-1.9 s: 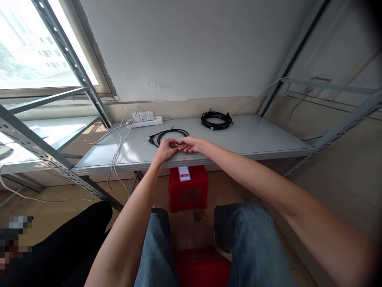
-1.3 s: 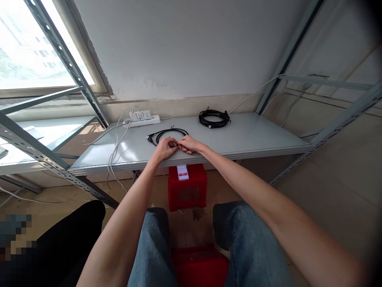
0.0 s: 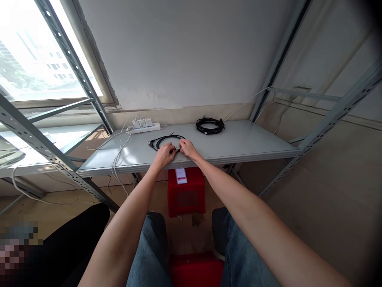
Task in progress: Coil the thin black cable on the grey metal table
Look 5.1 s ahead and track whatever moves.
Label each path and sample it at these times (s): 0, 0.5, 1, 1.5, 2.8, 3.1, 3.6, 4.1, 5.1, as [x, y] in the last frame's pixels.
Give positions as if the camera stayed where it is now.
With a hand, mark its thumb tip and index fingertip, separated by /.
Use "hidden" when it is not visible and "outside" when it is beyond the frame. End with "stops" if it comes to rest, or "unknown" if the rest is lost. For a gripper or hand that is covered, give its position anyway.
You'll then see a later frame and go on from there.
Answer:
left hand: [176, 151]/[177, 154] [174, 149]/[174, 152] [173, 148]/[173, 148] [172, 149]/[173, 151] stops

